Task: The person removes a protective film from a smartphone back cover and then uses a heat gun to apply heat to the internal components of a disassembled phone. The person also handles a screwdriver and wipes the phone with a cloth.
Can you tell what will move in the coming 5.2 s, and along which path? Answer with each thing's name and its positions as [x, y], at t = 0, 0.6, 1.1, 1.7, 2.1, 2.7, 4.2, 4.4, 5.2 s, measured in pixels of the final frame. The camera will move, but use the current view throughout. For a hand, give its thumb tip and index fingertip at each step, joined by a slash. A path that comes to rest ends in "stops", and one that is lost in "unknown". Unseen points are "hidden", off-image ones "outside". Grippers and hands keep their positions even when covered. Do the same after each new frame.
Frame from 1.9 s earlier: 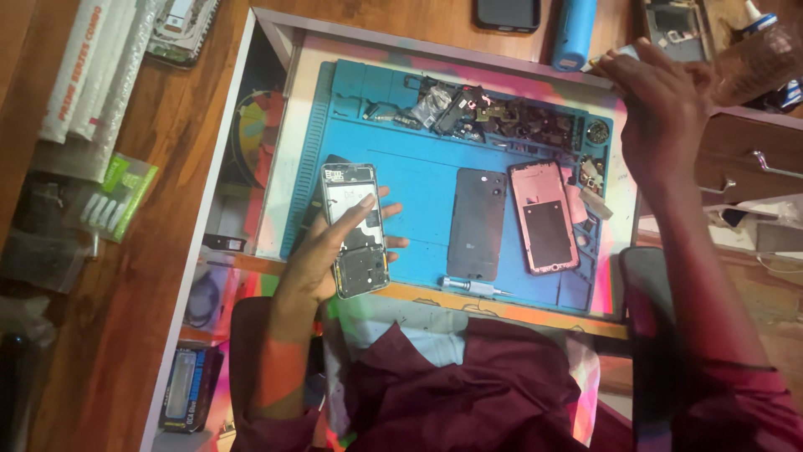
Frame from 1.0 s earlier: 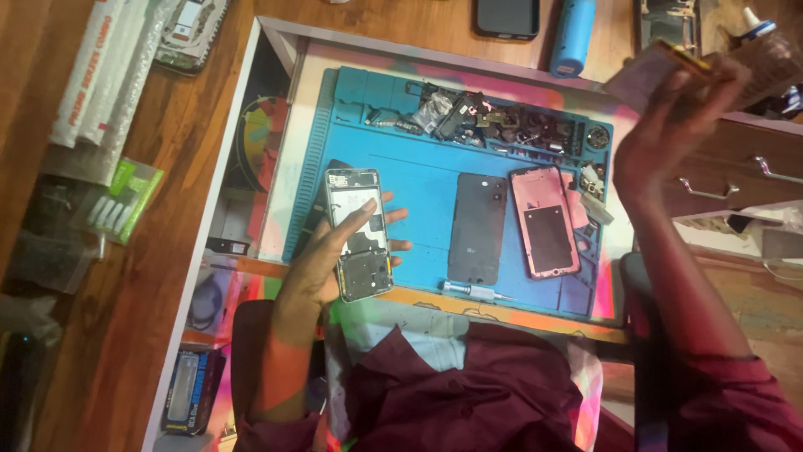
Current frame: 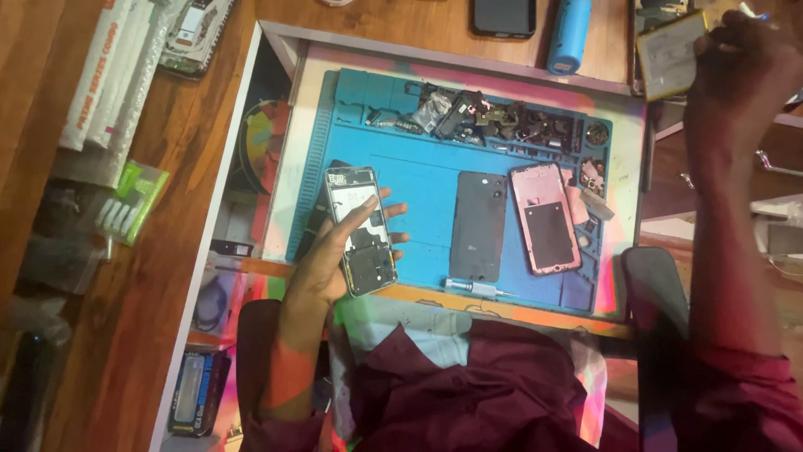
opened phone with exposed internals: [361, 231] [364, 228] [363, 229] [355, 221] [344, 234] [371, 256] [410, 285] [413, 291] [399, 239]
black phone back cover: [478, 227] [478, 227] [478, 227] [414, 191] [404, 201] stops
small silver screwdriver: [476, 288] [476, 288] [476, 288] [475, 301] [475, 310] hidden hidden hidden hidden
left hand: [372, 202]/[386, 190] [368, 198]/[393, 189] [301, 182]/[389, 166] [285, 180]/[356, 149] [300, 187]/[361, 181] [330, 196]/[396, 177] [391, 213]/[457, 214] [400, 225]/[437, 191] [430, 255]/[414, 201]
right hand: [714, 62]/[720, 40] [691, 72]/[695, 50] [521, 203]/[529, 179] [417, 241]/[436, 175] [463, 293]/[458, 275] [466, 282]/[471, 254] [661, 150]/[664, 164] [671, 154]/[700, 126] [445, 257]/[453, 255]

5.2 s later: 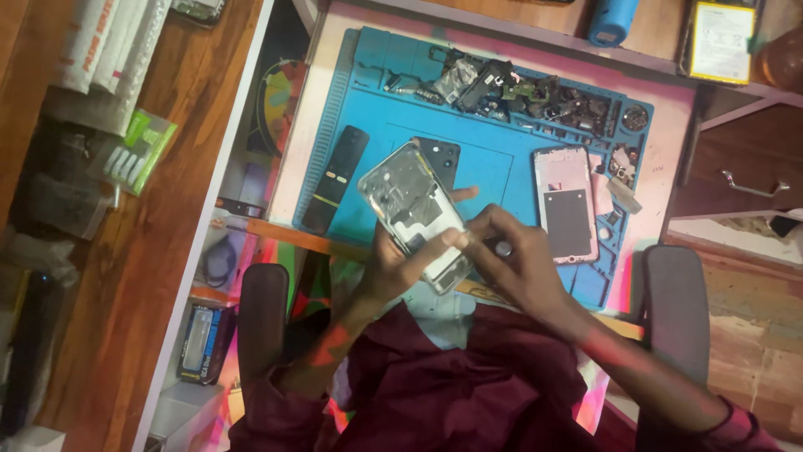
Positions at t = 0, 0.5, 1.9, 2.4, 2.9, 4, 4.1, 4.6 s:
opened phone with exposed internals: [418, 216] [428, 221] [391, 219] [392, 216] [377, 213] [360, 211] [362, 212] [369, 213]
blue cylindrical electric tool with metal tip: [614, 19] [614, 19] [614, 19] [616, 24] [705, 44] [458, 354] stops
left hand: [449, 235]/[438, 179] [442, 233]/[451, 212] [362, 183]/[417, 197] [342, 179]/[411, 165] [319, 178]/[401, 163] [296, 182]/[379, 162] [299, 181]/[381, 158] [307, 187]/[386, 166]
right hand: [463, 241]/[471, 239] [470, 251]/[470, 229] [677, 185]/[669, 151] [581, 90]/[602, 77] [715, 17]/[677, 32] [445, 352]/[433, 326] [446, 351]/[434, 326] [446, 344]/[435, 322]

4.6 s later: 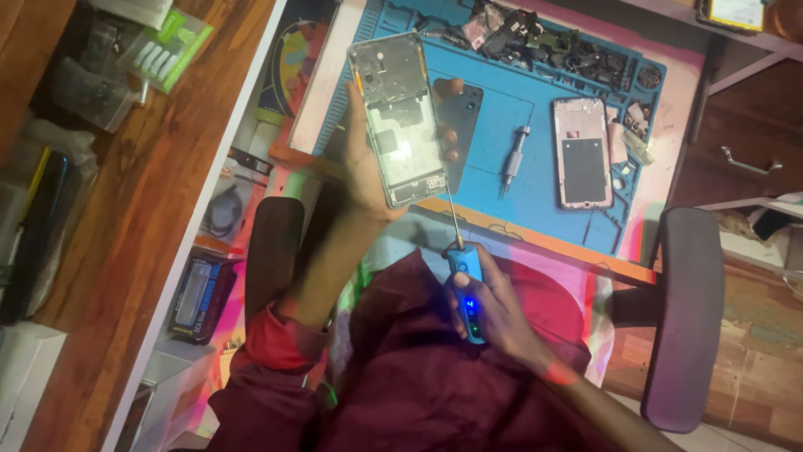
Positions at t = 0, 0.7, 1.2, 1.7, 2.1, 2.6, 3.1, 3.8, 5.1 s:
opened phone with exposed internals: [399, 121] [401, 126] [422, 135] [428, 139] [430, 139] [429, 144] [433, 148] [433, 145] [448, 153]
blue cylindrical electric tool with metal tip: [467, 289] [474, 283] [480, 277] [478, 279] [480, 277] [483, 277] [489, 273] [484, 271] [479, 265]
left hand: [344, 88]/[420, 72] [346, 95]/[431, 71] [371, 96]/[461, 87] [382, 97]/[465, 90] [379, 95]/[466, 90] [388, 91]/[469, 105] [396, 97]/[474, 110] [394, 95]/[474, 109] [421, 118]/[497, 127]
right hand: [459, 273]/[447, 258] [464, 271]/[452, 246] [470, 263]/[461, 244] [469, 263]/[462, 249] [471, 261]/[464, 242] [467, 278]/[461, 252] [478, 264]/[469, 244] [475, 259]/[467, 238] [472, 248]/[466, 229]

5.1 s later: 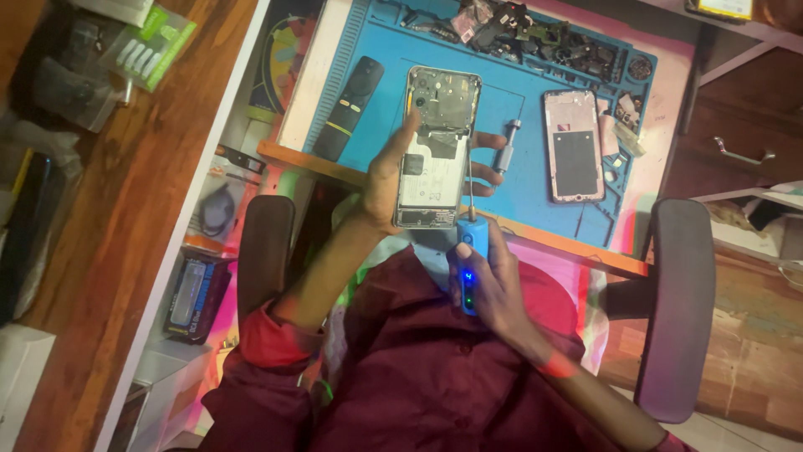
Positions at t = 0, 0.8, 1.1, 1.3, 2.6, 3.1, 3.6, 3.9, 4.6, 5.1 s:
opened phone with exposed internals: [435, 148] [441, 154] [444, 155] [445, 154] [436, 153] [445, 157] [450, 173] [450, 171] [453, 178] [446, 187]
blue cylindrical electric tool with metal tip: [472, 261] [473, 255] [478, 251] [479, 249] [474, 260] [494, 241] [493, 232] [494, 230] [512, 228] [508, 230]
left hand: [407, 112]/[484, 121] [438, 134]/[495, 137] [442, 136]/[501, 147] [443, 136]/[500, 143] [468, 170]/[471, 118] [475, 170]/[474, 115] [472, 169]/[481, 135] [472, 168]/[482, 136] [474, 182]/[489, 148] [466, 176]/[490, 114]
right hand: [463, 244]/[457, 225] [466, 236]/[461, 218] [470, 233]/[466, 214] [471, 230]/[469, 211] [466, 245]/[472, 217] [482, 234]/[489, 207] [482, 228]/[491, 205] [482, 228]/[490, 204] [502, 213]/[507, 192] [496, 232]/[510, 198]

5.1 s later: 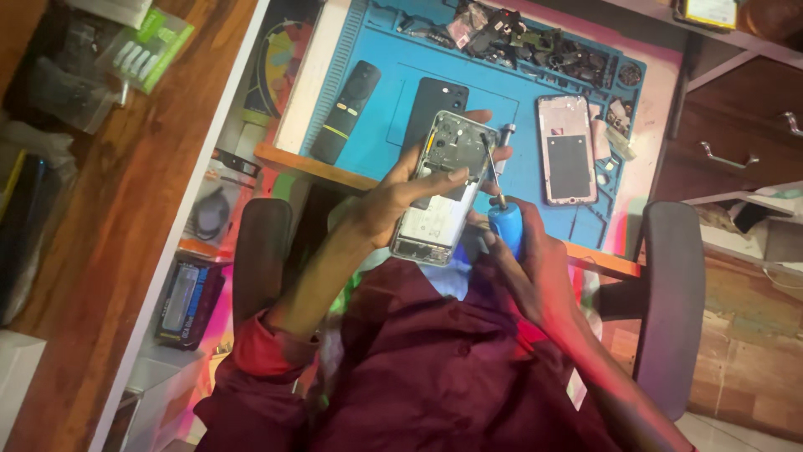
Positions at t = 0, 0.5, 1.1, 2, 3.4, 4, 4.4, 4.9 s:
opened phone with exposed internals: [444, 188] [450, 195] [445, 207] [431, 201] [426, 220] [420, 214] stops
blue cylindrical electric tool with metal tip: [506, 231] [515, 228] [540, 231] [526, 227] [541, 238] [538, 237] [532, 237] [531, 235]
left hand: [465, 177]/[488, 116] [472, 189]/[491, 128] [459, 190]/[489, 136] [451, 164]/[490, 147] [433, 137]/[503, 167] [429, 134]/[500, 158] [430, 132]/[496, 164] [430, 131]/[491, 170]
right hand: [494, 234]/[507, 199] [502, 233]/[514, 202] [525, 234]/[528, 209] [520, 240]/[518, 206] [526, 257]/[531, 213] [526, 254]/[532, 212] [523, 260]/[524, 214] [519, 255]/[524, 216]

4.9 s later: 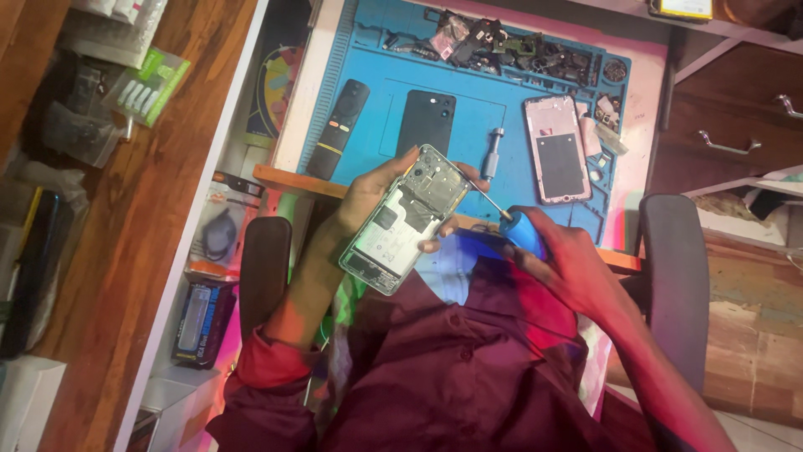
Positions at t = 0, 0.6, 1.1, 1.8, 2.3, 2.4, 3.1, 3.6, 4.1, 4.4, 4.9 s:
opened phone with exposed internals: [405, 220] [408, 223] [409, 221] [409, 221] [412, 223] [415, 224] [422, 230] [427, 236] [429, 238] [428, 238] [463, 229]
blue cylindrical electric tool with metal tip: [523, 235] [521, 236] [519, 237] [521, 237] [519, 235] [519, 235] [519, 235] [520, 236] [517, 236] [545, 226] [557, 242]
left hand: [412, 142]/[474, 174] [417, 148]/[481, 182] [419, 146]/[484, 179] [417, 146]/[479, 176] [422, 149]/[482, 179] [425, 152]/[486, 181] [434, 161]/[491, 185] [438, 167]/[497, 179] [440, 168]/[492, 189] [441, 172]/[490, 162] [450, 188]/[509, 170]
right hand: [512, 255]/[515, 216] [512, 256]/[513, 214] [509, 253]/[512, 215] [510, 256]/[514, 215] [512, 253]/[513, 213] [511, 254]/[512, 212] [510, 252]/[511, 212] [513, 255]/[514, 212] [509, 254]/[509, 214] [521, 240]/[528, 208] [533, 241]/[536, 206]

